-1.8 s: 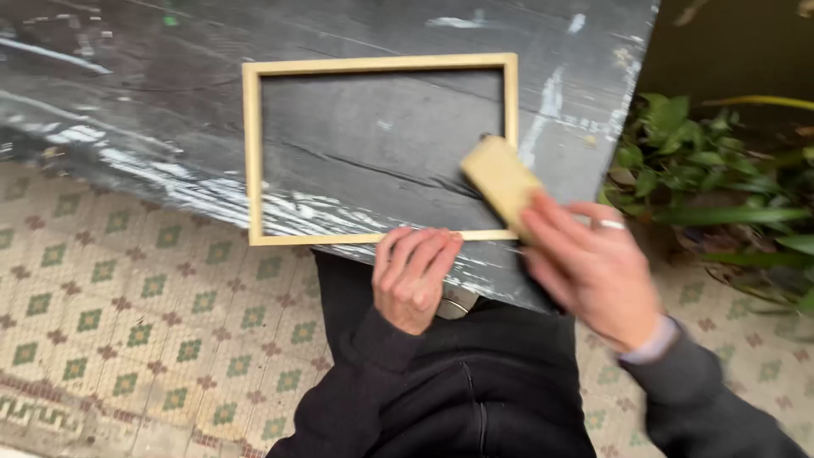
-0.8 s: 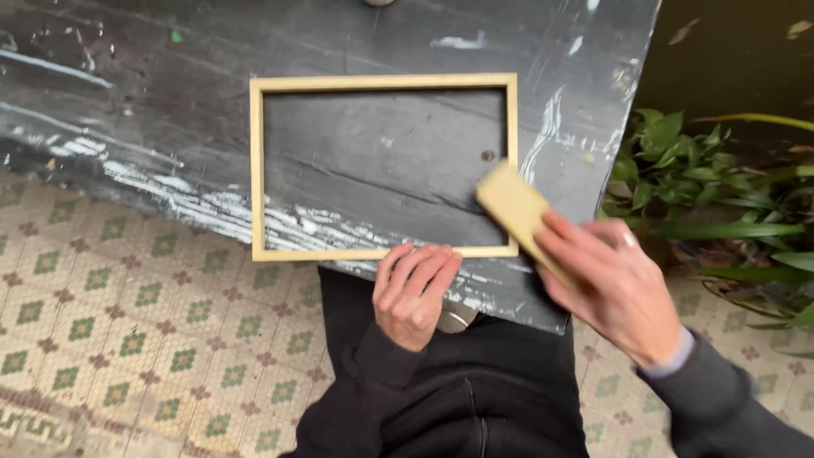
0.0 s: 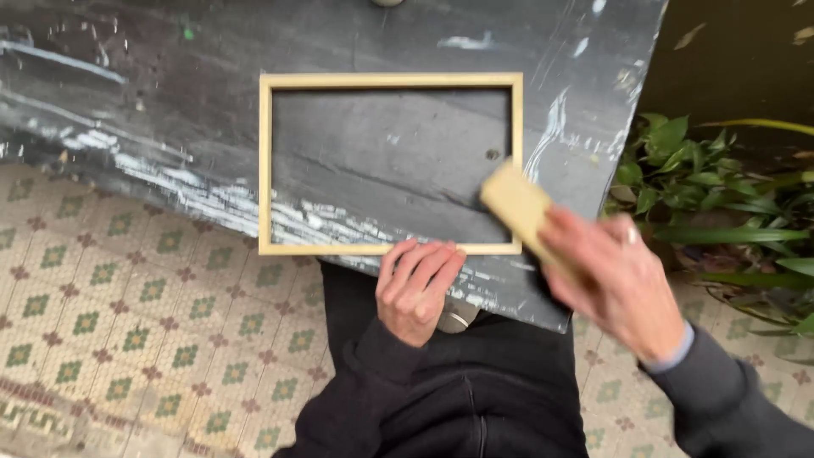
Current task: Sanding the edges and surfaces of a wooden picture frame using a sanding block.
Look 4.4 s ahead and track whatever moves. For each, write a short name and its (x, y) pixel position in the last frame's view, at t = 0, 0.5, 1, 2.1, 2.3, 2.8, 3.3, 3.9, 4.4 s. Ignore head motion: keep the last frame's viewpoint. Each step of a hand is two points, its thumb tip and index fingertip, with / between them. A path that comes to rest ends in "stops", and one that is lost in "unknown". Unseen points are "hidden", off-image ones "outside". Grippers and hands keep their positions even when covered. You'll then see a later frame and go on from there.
light wooden picture frame: (390, 164) (387, 164) (385, 164) (386, 163) (388, 165) (388, 166) (391, 157) (392, 156) (443, 181)
pale yellow sanding block: (542, 229) (532, 253) (507, 253) (508, 256) (493, 244) (511, 225) (529, 227) (657, 255) (653, 265)
left hand: (445, 266)/(457, 250) (444, 267)/(457, 250) (442, 266)/(454, 251) (444, 264)/(455, 251) (443, 274)/(457, 253) (448, 272)/(457, 255) (454, 266)/(460, 252) (494, 232)/(472, 183) (503, 301)/(520, 261)
right hand: (552, 275)/(548, 232) (544, 300)/(540, 252) (517, 303)/(516, 265) (525, 304)/(519, 263) (511, 293)/(505, 255) (525, 273)/(523, 231) (545, 276)/(545, 233) (645, 278)/(675, 241) (639, 295)/(663, 244)

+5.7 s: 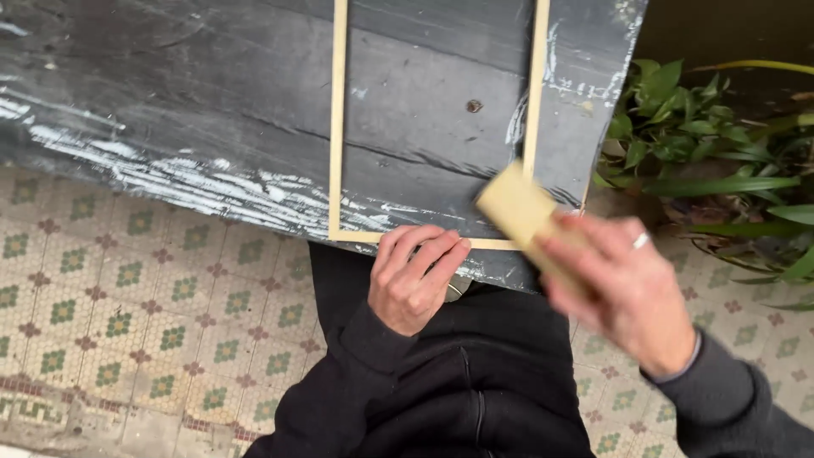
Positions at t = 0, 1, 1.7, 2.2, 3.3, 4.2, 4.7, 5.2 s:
light wooden picture frame: (438, 95) (437, 88) (437, 86) (437, 88) (440, 97) (446, 140) (413, 135) (415, 127)
pale yellow sanding block: (543, 237) (535, 249) (518, 243) (515, 244) (706, 291) (703, 256) (557, 212) (565, 199)
left hand: (451, 254)/(463, 240) (444, 253)/(460, 239) (448, 256)/(463, 238) (447, 255)/(463, 238) (460, 272)/(469, 254) (411, 256)/(424, 224) (462, 258)/(489, 232) (471, 249)/(490, 233)
right hand: (552, 287)/(545, 235) (546, 294)/(538, 252) (529, 297)/(521, 253) (526, 297)/(517, 256) (686, 326)/(722, 284) (741, 280)/(713, 204) (561, 282)/(556, 235) (570, 272)/(564, 230)

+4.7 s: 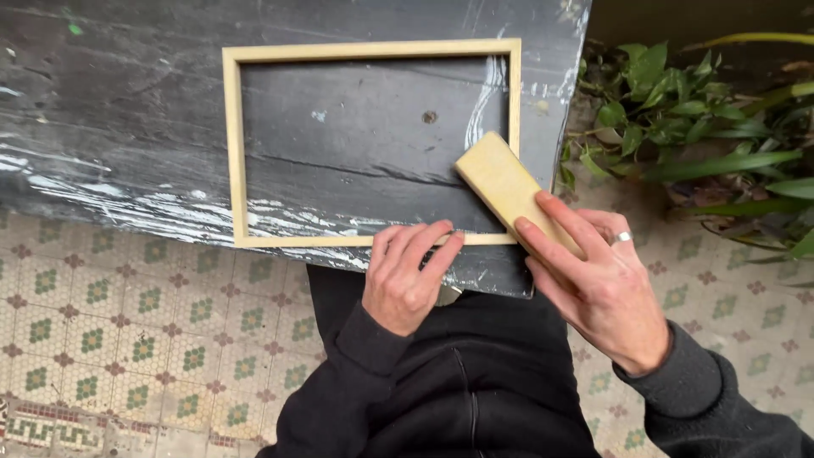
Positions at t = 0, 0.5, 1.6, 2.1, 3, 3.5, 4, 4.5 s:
pale yellow sanding block: (524, 206) (530, 192) (503, 221) (497, 220) (541, 204) (544, 211) (544, 229) (536, 232)
right hand: (536, 275)/(522, 229) (543, 264)/(529, 224) (534, 272)/(519, 231) (530, 271)/(516, 233) (548, 275)/(539, 239) (555, 277)/(537, 246) (560, 291)/(538, 256) (551, 298)/(531, 262)

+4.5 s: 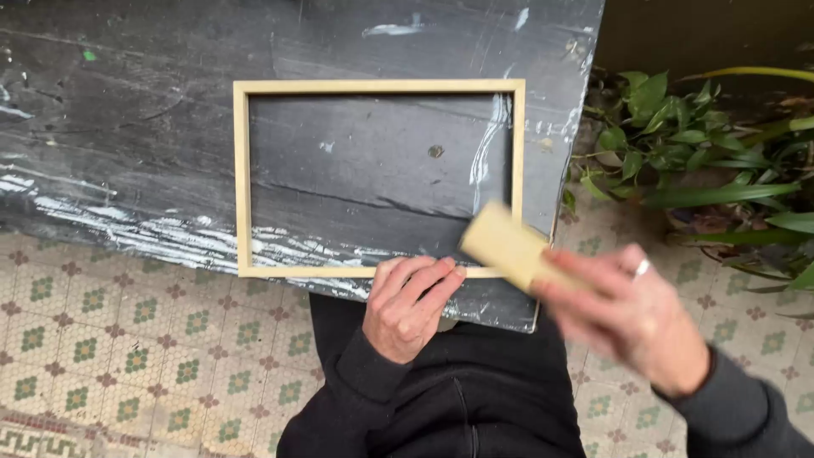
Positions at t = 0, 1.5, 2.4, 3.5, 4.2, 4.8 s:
light wooden picture frame: (379, 179) (398, 174) (389, 156) (406, 152) stops
pale yellow sanding block: (532, 263) (663, 285) (533, 260) (491, 278) (488, 262) (510, 272)
left hand: (441, 287)/(459, 269) (524, 313)/(532, 289) (417, 314)/(435, 280) (430, 301)/(441, 286) stops
right hand: (546, 328)/(527, 293) (661, 316)/(682, 274) (547, 324)/(539, 279) (519, 340)/(496, 301) (512, 323)/(492, 283) (541, 323)/(520, 290)

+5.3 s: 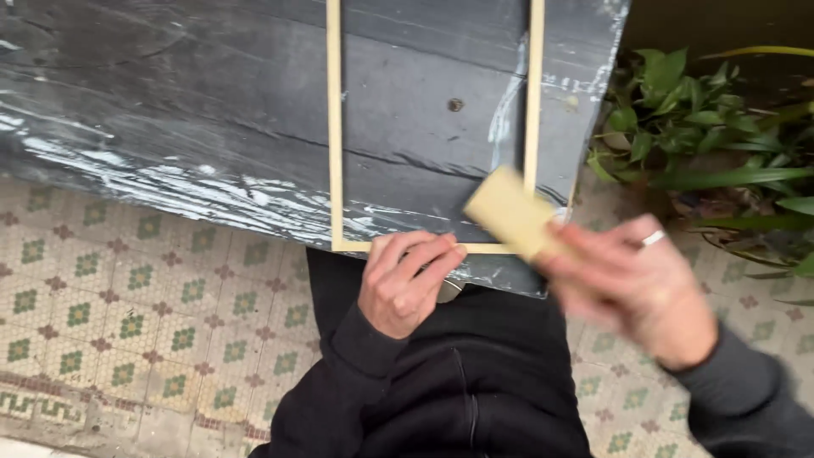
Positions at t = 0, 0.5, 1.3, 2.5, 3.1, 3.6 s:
pale yellow sanding block: (537, 234) (541, 238) (540, 220) (521, 239) (545, 217) (544, 231)
right hand: (562, 290)/(546, 253) (566, 298)/(550, 258) (564, 277)/(550, 236) (545, 298)/(533, 257) (566, 274)/(557, 232) (566, 291)/(561, 246)

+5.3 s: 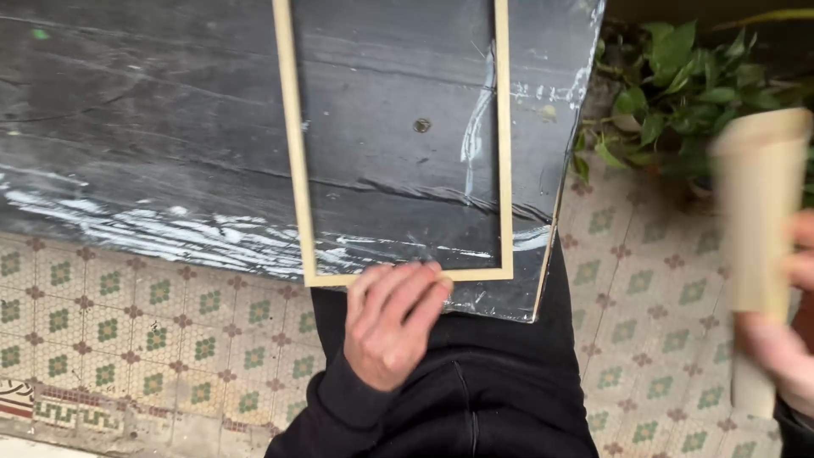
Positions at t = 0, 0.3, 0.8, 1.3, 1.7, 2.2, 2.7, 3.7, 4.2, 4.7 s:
light wooden picture frame: (398, 114) (407, 115) (416, 133) (404, 141) (405, 145) (413, 146) (414, 136) (412, 147) (409, 153) (407, 144)
pale yellow sanding block: hidden (722, 287) (565, 241) (506, 242) (508, 204) (524, 88) (524, 141) (522, 282) (511, 142) (514, 89)
left hand: (436, 295)/(445, 280) (495, 304)/(510, 274) (436, 121)/(444, 33) (427, 45)/outside (418, 50)/outside (431, 50)/outside (433, 41)/outside (429, 53)/outside (418, 71)/outside (420, 54)/outside

